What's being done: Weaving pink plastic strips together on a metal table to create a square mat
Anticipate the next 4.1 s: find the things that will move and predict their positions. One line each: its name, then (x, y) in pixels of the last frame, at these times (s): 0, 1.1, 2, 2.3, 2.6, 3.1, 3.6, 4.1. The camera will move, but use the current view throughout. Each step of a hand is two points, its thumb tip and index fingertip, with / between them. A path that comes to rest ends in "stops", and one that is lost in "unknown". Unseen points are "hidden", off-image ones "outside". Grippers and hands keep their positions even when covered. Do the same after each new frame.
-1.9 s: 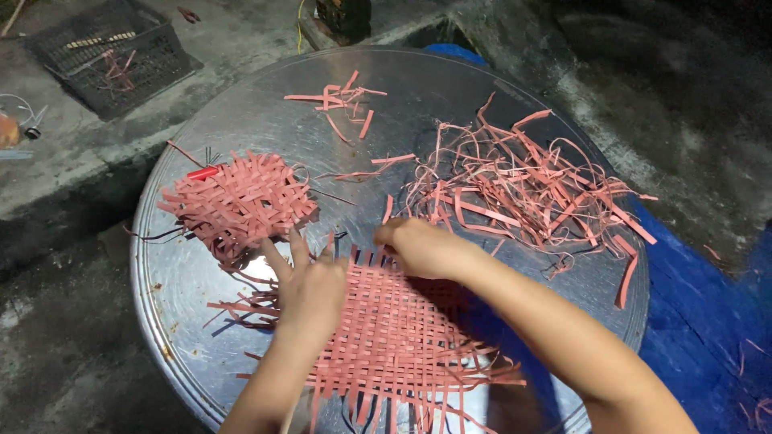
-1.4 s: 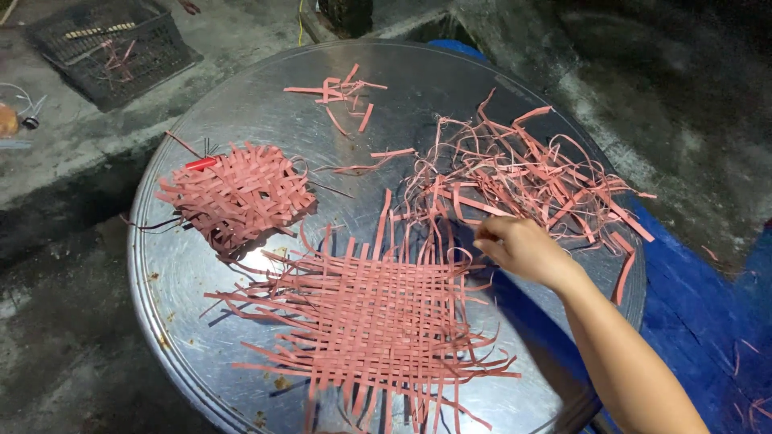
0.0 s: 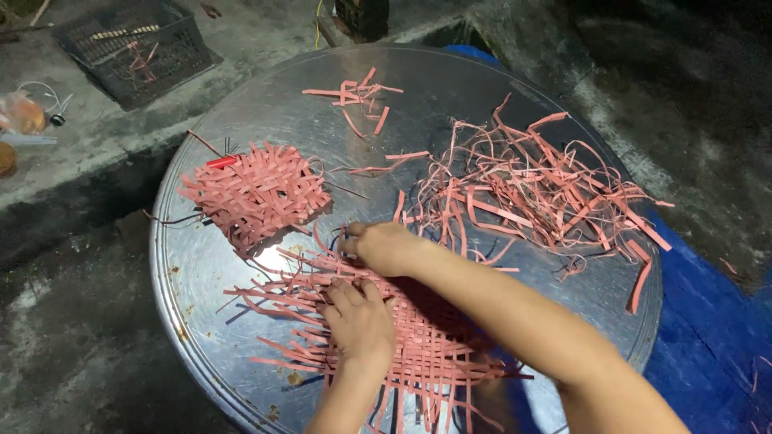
left hand: (390, 302)/(361, 287) (394, 301)/(363, 283) (386, 327)/(376, 296) (390, 349)/(355, 328) (390, 344)/(357, 330) (394, 338)/(362, 328) (395, 342)/(363, 329) (398, 343)/(370, 322)
right hand: (368, 257)/(347, 250) (359, 263)/(340, 249) (357, 267)/(350, 255) (354, 273)/(344, 265) (350, 299)/(342, 286) (355, 299)/(338, 285) (355, 299)/(347, 287) (383, 257)/(371, 248)

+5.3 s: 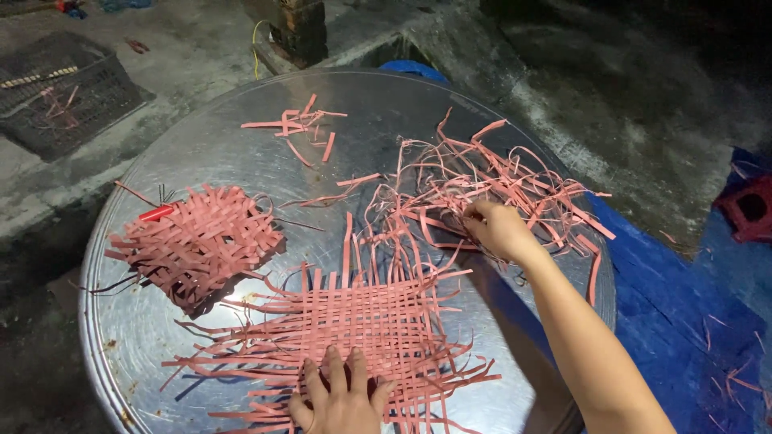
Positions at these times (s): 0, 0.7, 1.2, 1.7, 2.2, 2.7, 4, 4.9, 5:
long pink plastic strip: hidden hidden hidden hidden hidden hidden (514, 168) (577, 92) (536, 89)
tangled pile of pink strips: (482, 195) (481, 194) (482, 194) (468, 195) (472, 197) (456, 194) (434, 198) stops
right hand: (471, 220)/(465, 217) (551, 193)/(553, 197) (564, 176)/(565, 176) (490, 152)/(483, 143) (583, 183)/(583, 187) (509, 213)/(504, 209) (535, 187)/(526, 183) (615, 137)/(602, 122) (602, 143)/(584, 127)

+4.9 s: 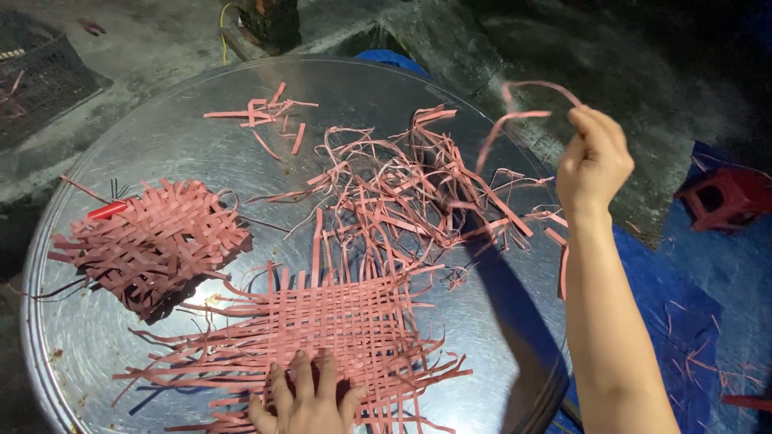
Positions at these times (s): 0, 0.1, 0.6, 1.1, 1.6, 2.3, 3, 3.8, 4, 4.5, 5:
long pink plastic strip: (549, 86) (509, 82) outside (370, 232) (349, 253) (333, 246) (331, 325) (368, 298) (379, 282) (401, 246) (407, 265)
left hand: (364, 389)/(326, 362) (360, 393)/(325, 361) (358, 392)/(327, 352) (346, 322)/(306, 294) (224, 262)/(286, 256) (239, 269)/(242, 256) (197, 275)/(208, 259) (346, 268)/(355, 273) (363, 257)/(369, 256) (397, 240)/(393, 240) (398, 267)/(404, 262)
right hand: (585, 132)/(573, 116) (573, 138)/(555, 122) (597, 114)/(603, 84) (442, 239)/(420, 227) (431, 246)/(431, 251) (455, 234)/(457, 251) (448, 335)/(476, 345) (461, 362)/(434, 315) (467, 382)/(421, 292) (451, 295)/(442, 290) (452, 252)/(447, 243)

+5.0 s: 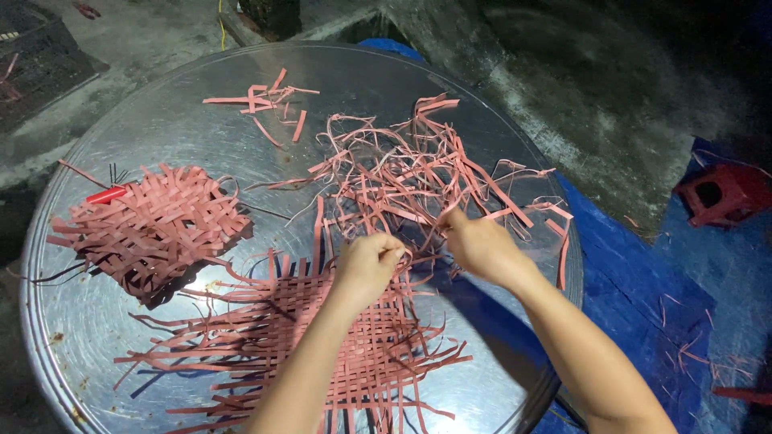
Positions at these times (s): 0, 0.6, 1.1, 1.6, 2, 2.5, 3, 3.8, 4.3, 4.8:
long pink plastic strip: (408, 251) (407, 257) (406, 252) (407, 256) (434, 261) (516, 352) (510, 339) (486, 405) (471, 377) (478, 331)
left hand: (399, 253)/(404, 248) (411, 281)/(389, 292) (400, 320)/(406, 309) (403, 318)/(404, 310) (404, 317)/(407, 310) (405, 320)/(405, 311) (405, 318)/(408, 311) (412, 325)/(408, 311) stops
right hand: (452, 238)/(448, 230) (404, 250)/(408, 238) (397, 248)/(399, 249) (398, 251)/(400, 249) (433, 271)/(441, 280) (466, 327)/(460, 323) (474, 310)/(466, 307) (478, 385)/(476, 383) (471, 347)/(463, 347) (471, 316)/(472, 313)

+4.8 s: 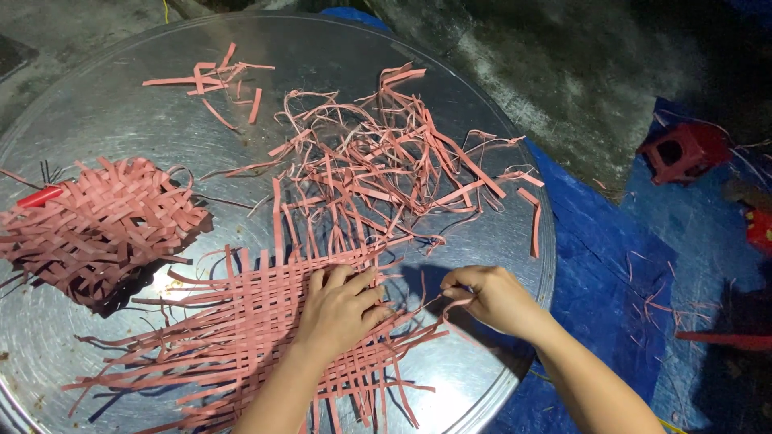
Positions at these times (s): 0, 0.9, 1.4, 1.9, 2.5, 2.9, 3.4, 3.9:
long pink plastic strip: (452, 307) (470, 355) (464, 363) (464, 381) (450, 394) (453, 407) (457, 412) (458, 371)
right hand: (444, 293)/(445, 290) (453, 329)/(444, 327) (448, 345)/(445, 336) (442, 361)/(442, 351) (438, 367)/(436, 363) (427, 379)/(434, 381) (432, 366)/(417, 362) (437, 342)/(436, 338)

